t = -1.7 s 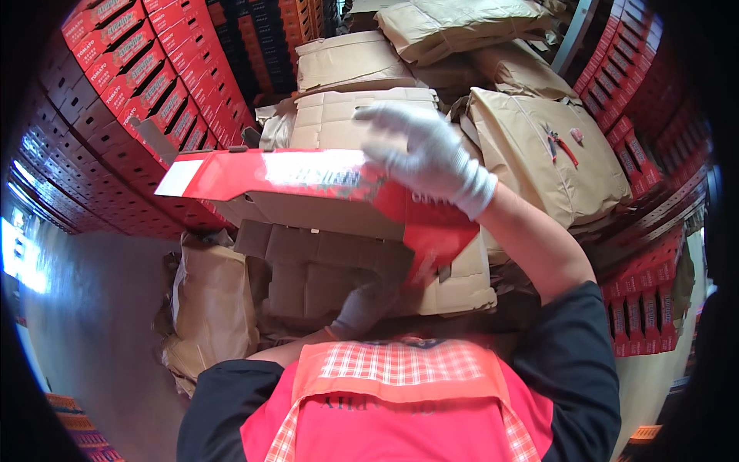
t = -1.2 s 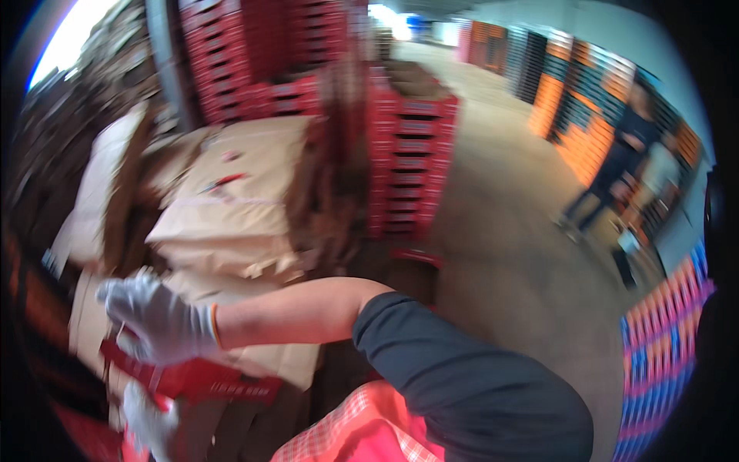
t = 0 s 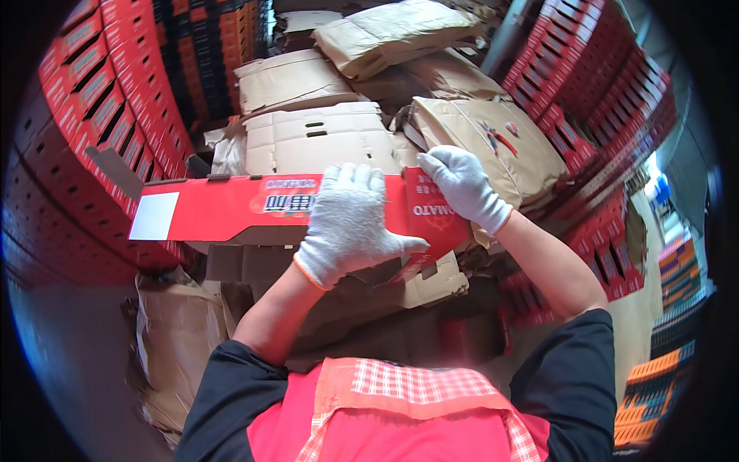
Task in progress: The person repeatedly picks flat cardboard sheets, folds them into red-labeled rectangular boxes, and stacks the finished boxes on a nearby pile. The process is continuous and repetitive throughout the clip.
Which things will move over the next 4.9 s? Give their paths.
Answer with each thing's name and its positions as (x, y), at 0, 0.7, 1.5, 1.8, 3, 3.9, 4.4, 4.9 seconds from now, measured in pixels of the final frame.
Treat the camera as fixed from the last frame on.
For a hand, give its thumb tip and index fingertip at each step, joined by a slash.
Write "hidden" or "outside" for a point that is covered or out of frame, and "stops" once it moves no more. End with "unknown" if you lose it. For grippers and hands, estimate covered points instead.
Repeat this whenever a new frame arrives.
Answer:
red cardboard tomato box: (312, 231) (306, 233) (416, 186) (396, 184) (332, 226) (360, 254) (351, 210) (314, 230)
left hand: (424, 241)/(382, 182) (334, 220)/(334, 170) (446, 278)/(472, 210) (474, 280)/(405, 199) (255, 283)/(247, 247) (330, 376)/(346, 341) (289, 255)/(280, 246) (381, 290)/(386, 290)
right hand: (424, 155)/(431, 165) (357, 203)/(344, 162) (490, 164)/(484, 154) (423, 231)/(434, 215) (405, 199)/(394, 195) (463, 321)/(434, 316) (414, 216)/(406, 207) (391, 213)/(356, 171)

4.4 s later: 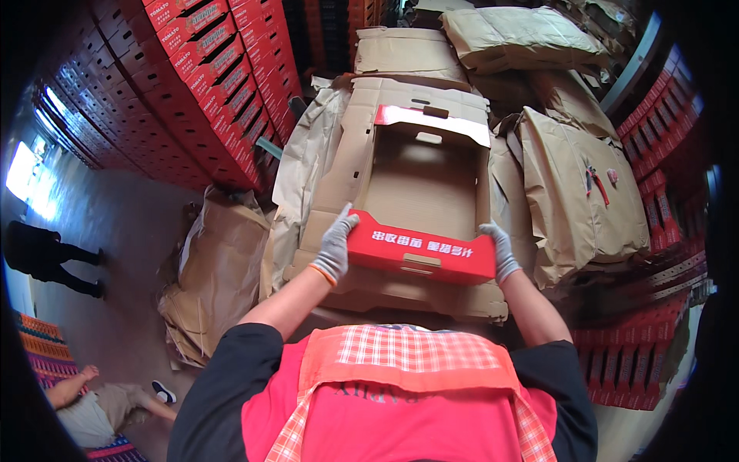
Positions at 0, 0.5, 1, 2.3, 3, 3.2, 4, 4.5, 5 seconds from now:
red cardboard tomato box: (425, 196) (381, 200) (372, 195) (416, 166) (484, 163) (484, 164) (383, 191) (517, 370) (491, 385)
left hand: (351, 216)/(347, 206) (420, 283)/(426, 286) (459, 230)/(431, 154) (390, 280)/(399, 208) (517, 281)/(480, 178) (509, 280)/(494, 198) (295, 249)/(286, 225) (408, 380)/(421, 370) (446, 385)/(450, 382)
right hand: (483, 226)/(479, 215) (447, 209)/(428, 156) (481, 141)/(492, 120) (457, 232)/(455, 235) (494, 204)/(504, 199) (459, 186)/(463, 178) (387, 274)/(381, 237) (475, 398)/(517, 394) (468, 400)/(490, 394)

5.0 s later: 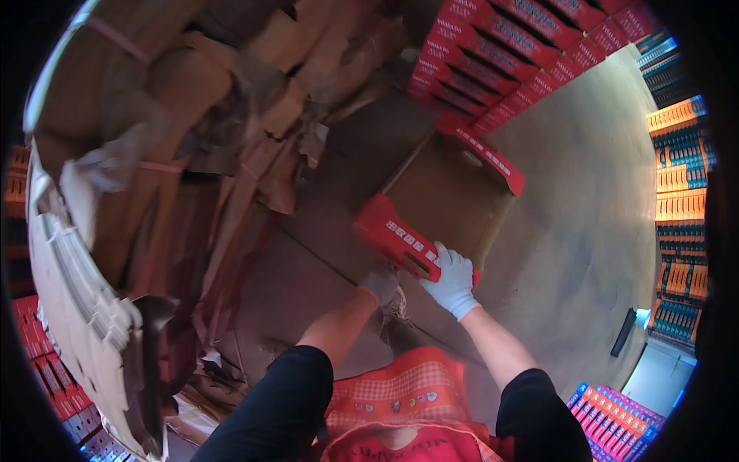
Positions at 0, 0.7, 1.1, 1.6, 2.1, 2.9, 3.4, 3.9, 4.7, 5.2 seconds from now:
red cardboard tomato box: (87, 312) (87, 312) (87, 312) (96, 292) (85, 305) (54, 336) (78, 351) (61, 309) hidden (68, 400)
left hand: (392, 286)/(392, 273) (405, 322)/(409, 313) (218, 437)/(187, 417) (94, 356)/(100, 356) (90, 354)/(84, 349) (75, 395)/(72, 393) (136, 446)/(140, 440) (95, 392)/(99, 376) unknown
right hand: (424, 282)/(438, 243) (419, 267)/(428, 235) (258, 365)/(250, 348) (90, 232)/(94, 180) (72, 281)/(71, 248) (47, 313)/(30, 309) (110, 402)/(105, 380) (42, 284)/(43, 251) unknown

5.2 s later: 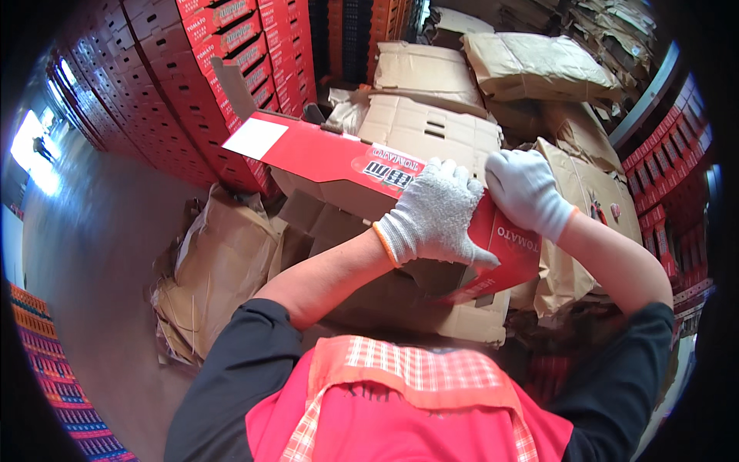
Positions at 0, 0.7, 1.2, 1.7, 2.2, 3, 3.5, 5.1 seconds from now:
red cardboard tomato box: (369, 214) (420, 188) (499, 189) (480, 185) (458, 174) (424, 242) (418, 248) (400, 220)
left hand: (490, 268)/(461, 199) (353, 346)/(351, 248) (510, 300)/(532, 227) (513, 310)/(500, 222) (471, 299)/(438, 215) (333, 284)/(351, 268) (345, 343)/(376, 307) (491, 258)/(466, 193)
right hand: (488, 174)/(497, 180) (511, 192)/(506, 177) (564, 213)/(555, 205) (486, 227)/(487, 217) (446, 122)/(446, 120) (467, 321)/(455, 292) (463, 334)/(459, 306) (525, 186)/(534, 185)

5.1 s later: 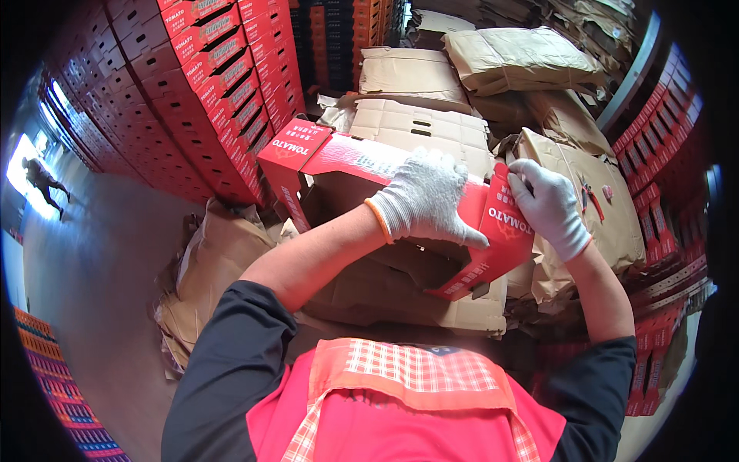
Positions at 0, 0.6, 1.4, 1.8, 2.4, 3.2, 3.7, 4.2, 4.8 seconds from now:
red cardboard tomato box: (387, 214) (376, 215) (466, 186) (477, 180) (441, 168) (538, 292) (522, 396) (512, 398) (518, 390)
left hand: (478, 244)/(449, 184) (481, 222)/(450, 148) (449, 295)/(482, 230) (517, 286)/(494, 188) (449, 272)/(423, 203) (371, 349)/(386, 332) (446, 408)/(454, 405) (446, 403)/(458, 403) (452, 422)/(468, 415)
right hand: (505, 171)/(515, 169) (459, 167)/(459, 167) (480, 228)/(477, 234) (494, 230)/(511, 203) (396, 181)/(397, 164) (464, 362)/(500, 343) (476, 410)/(500, 405) (473, 413)/(493, 408) (488, 402)/(502, 393)

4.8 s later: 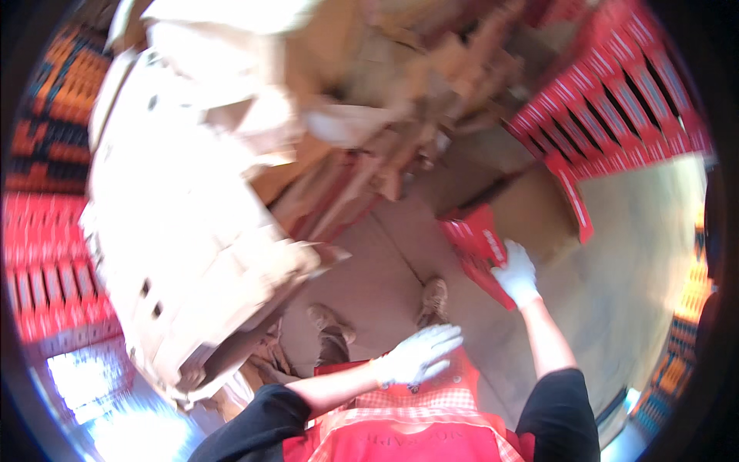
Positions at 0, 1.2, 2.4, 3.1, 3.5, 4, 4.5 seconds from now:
red cardboard tomato box: (185, 243) (152, 228) (144, 276) (80, 220) (72, 341) (86, 323) (79, 336)
left hand: (442, 364)/(457, 339) (145, 285)/(139, 270) (182, 388)/(188, 379) (167, 304)/(168, 294) (140, 378)/(88, 341) (66, 328)/(49, 281) unknown
right hand: (490, 273)/(501, 245) (174, 218)/(178, 180) (208, 352)/(212, 332) (29, 251)/(20, 201) unknown

